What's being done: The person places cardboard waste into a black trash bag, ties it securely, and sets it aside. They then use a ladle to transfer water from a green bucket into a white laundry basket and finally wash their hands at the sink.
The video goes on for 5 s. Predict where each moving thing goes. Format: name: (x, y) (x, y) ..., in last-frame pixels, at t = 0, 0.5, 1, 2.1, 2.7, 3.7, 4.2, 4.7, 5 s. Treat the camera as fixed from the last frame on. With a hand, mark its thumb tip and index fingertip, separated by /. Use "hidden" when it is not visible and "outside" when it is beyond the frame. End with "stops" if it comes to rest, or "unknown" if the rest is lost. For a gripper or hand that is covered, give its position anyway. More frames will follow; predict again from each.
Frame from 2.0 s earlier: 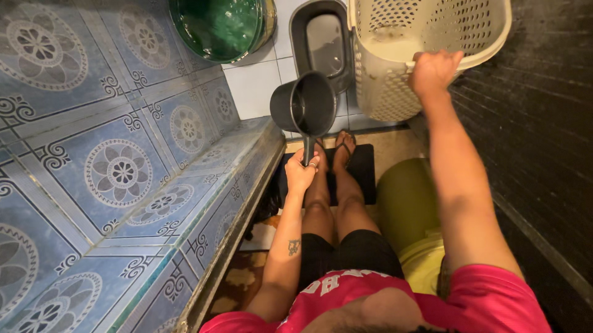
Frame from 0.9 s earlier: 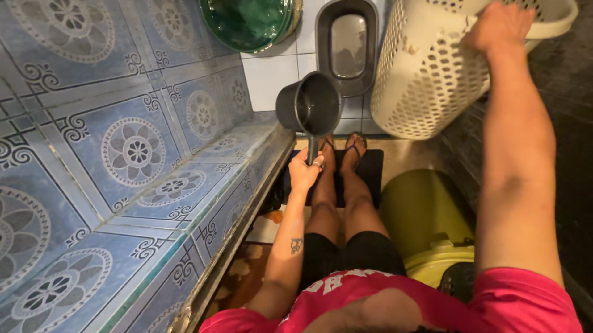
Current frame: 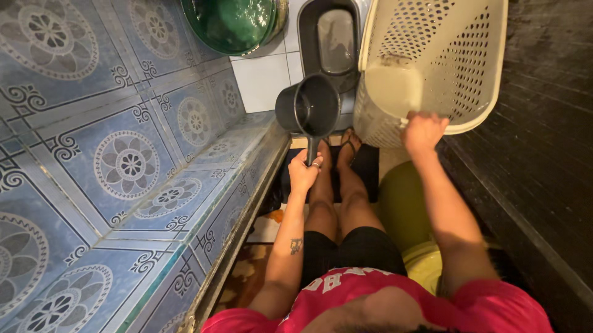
black plastic ladle: (310, 107) (312, 110) (308, 113) (230, 30) (223, 9) (216, 20) stops
white perforated laundry basket: (426, 65) (426, 63) (420, 85) (425, 51) (431, 45) (431, 50) (428, 54) (437, 60) (428, 63)
left hand: (320, 158)/(319, 153) (321, 160)/(319, 154) (318, 162)/(316, 158) (250, 65)/(250, 66) (239, 52)/(244, 54) (330, 74)/(332, 76) (349, 79)/(342, 76) (371, 52)/(354, 48) (362, 64)/(348, 57)
right hand: (411, 124)/(410, 118) (422, 102)/(420, 97) (434, 82)/(440, 71) (421, 121)/(424, 105) (415, 123)/(413, 111) (408, 109)/(402, 101) (404, 117)/(399, 106) (418, 128)/(415, 120) (413, 136)/(410, 127)

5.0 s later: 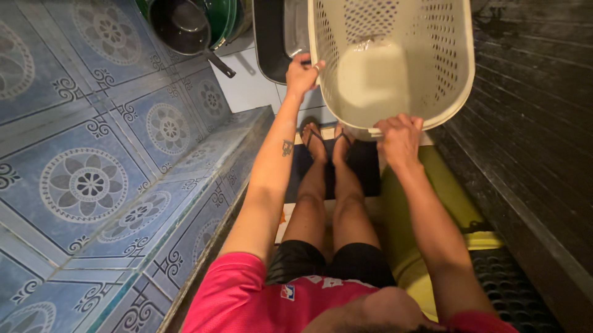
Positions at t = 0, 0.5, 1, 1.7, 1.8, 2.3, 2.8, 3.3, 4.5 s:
white perforated laundry basket: (391, 57) (370, 89) (379, 148) (396, 158) (397, 155) (394, 156) (403, 164) (397, 167) (389, 107)
small wet cardboard scrap: (368, 42) (368, 42) (368, 42) (339, 54) (341, 49) (327, 49) (339, 56) (383, 49) (361, 97)
left hand: (323, 64)/(309, 58) (315, 127)/(312, 113) (287, 203)/(288, 186) (276, 229)/(279, 206) (274, 228)/(276, 204) (274, 234)/(275, 209) (278, 252)/(278, 226) (272, 253)/(273, 225) (309, 160)/(306, 143)
right hand: (382, 138)/(377, 129) (370, 133)/(367, 126) (370, 82)/(368, 80) (339, 61)/(344, 46) (345, 58)/(352, 41) (334, 65)/(335, 48) (327, 74)/(341, 54) (368, 63)/(380, 51) (357, 96)/(362, 94)

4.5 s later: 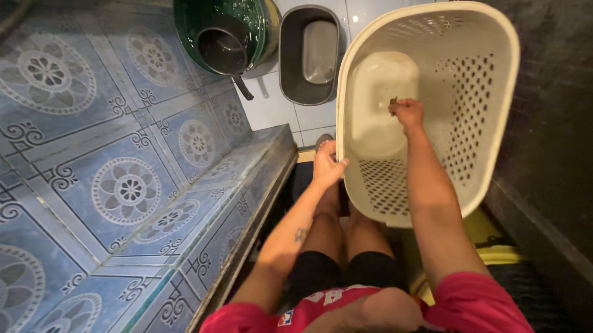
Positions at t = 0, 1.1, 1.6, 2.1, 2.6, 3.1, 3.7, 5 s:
white perforated laundry basket: (422, 113) (414, 70) (372, 32) stops
small wet cardboard scrap: (393, 105) (377, 115) (344, 246) outside outside outside hidden hidden
black trash bag: hidden hidden (286, 225) (286, 225) (286, 225) (286, 225) (158, 93) (227, 244)
left hand: (346, 159)/(343, 143) (351, 110)/(333, 94) (343, 188)/(335, 176) (321, 251)/(315, 239) (272, 263)/(265, 253) (174, 190)/(172, 185) (141, 101)/(137, 98) (207, 241)/(211, 237)
right hand: (389, 105)/(394, 103) (397, 101)/(401, 97) (375, 131)/(378, 126) (331, 220)/(334, 216) (275, 248)/(277, 244) (205, 175)/(204, 171) (173, 110)/(172, 108) (218, 231)/(208, 229)

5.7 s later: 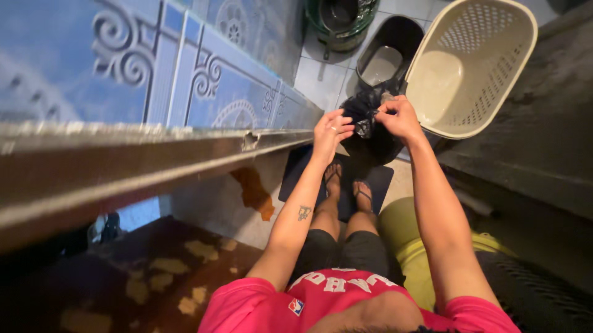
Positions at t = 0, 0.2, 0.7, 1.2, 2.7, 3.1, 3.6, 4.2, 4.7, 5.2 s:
small wet cardboard scrap: (385, 97) (388, 96) (393, 95) (398, 88) (421, 72) (409, 85) (404, 79) (398, 70) (442, 67) (418, 90)
black trash bag: (372, 125) (368, 119) (369, 114) (376, 103) (389, 107) (384, 93) (367, 106) (375, 105) (385, 88) (382, 88)
left hand: (343, 123)/(345, 116) (360, 125)/(366, 117) (370, 112)/(368, 109) (372, 108)/(369, 106) (384, 84)/(382, 84) (370, 92)/(371, 91) (335, 85)/(335, 85) (355, 70)/(351, 63) (367, 73)/(367, 63) (357, 68)/(363, 60)
right hand: (377, 118)/(378, 115) (377, 115)/(381, 111) (378, 112)/(383, 105) (380, 105)/(386, 99) (398, 92)/(406, 85) (387, 100)/(394, 97) (410, 100)/(416, 99) (379, 89)/(385, 83) (414, 84)/(420, 79) (396, 106)/(403, 104)

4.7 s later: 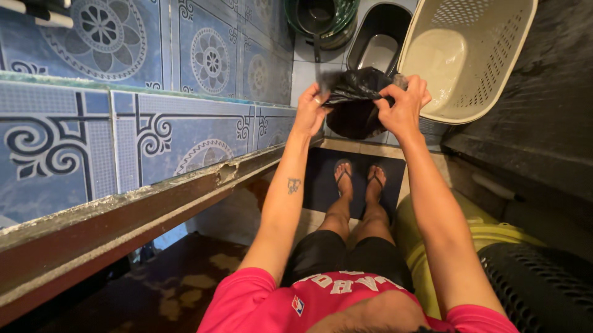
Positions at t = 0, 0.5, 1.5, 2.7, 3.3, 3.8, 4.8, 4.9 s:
small wet cardboard scrap: (400, 81) (387, 102) (368, 137) hidden hidden hidden hidden hidden
black trash bag: (356, 102) (357, 99) (353, 100) (354, 96) (342, 95) (369, 87) (351, 71) (350, 74)
left hand: (329, 95)/(330, 84) (319, 91)/(325, 82) (312, 95)/(317, 80) (312, 92)/(321, 78) (286, 76)/(289, 56) (363, 92)/(354, 83) (327, 86)/(312, 76) (314, 78)/(308, 73)
right hand: (375, 101)/(380, 97) (367, 120)/(375, 118) (354, 148)/(358, 143) (383, 132)/(389, 118) (380, 109)/(392, 91) (351, 88)/(361, 73) (294, 94)/(290, 76) (293, 103)/(296, 81)

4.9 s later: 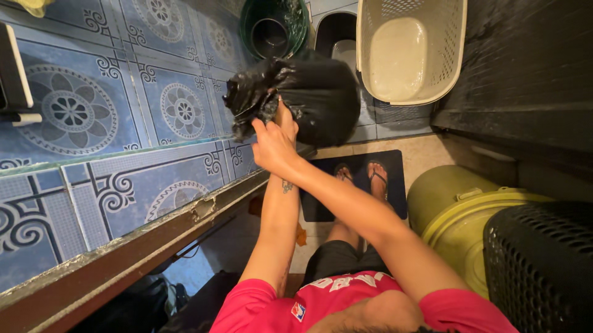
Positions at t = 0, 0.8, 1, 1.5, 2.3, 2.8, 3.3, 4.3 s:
black trash bag: (311, 98) (318, 113) (318, 119) (322, 111) (328, 112) (326, 111) (328, 114) (331, 125)
left hand: (283, 108)/(279, 103) (293, 107)/(292, 100) (296, 112)/(295, 106) (323, 128)/(306, 119) (308, 120)/(303, 115) (310, 123)/(306, 114) (320, 122)/(315, 108) (335, 122)/(334, 113)
right hand: (258, 143)/(255, 123) (292, 138)/(314, 83) (294, 112)/(301, 94) (293, 122)/(297, 113) (297, 133)/(293, 95) (307, 116)/(305, 111) (311, 129)/(311, 113) (344, 131)/(340, 130)

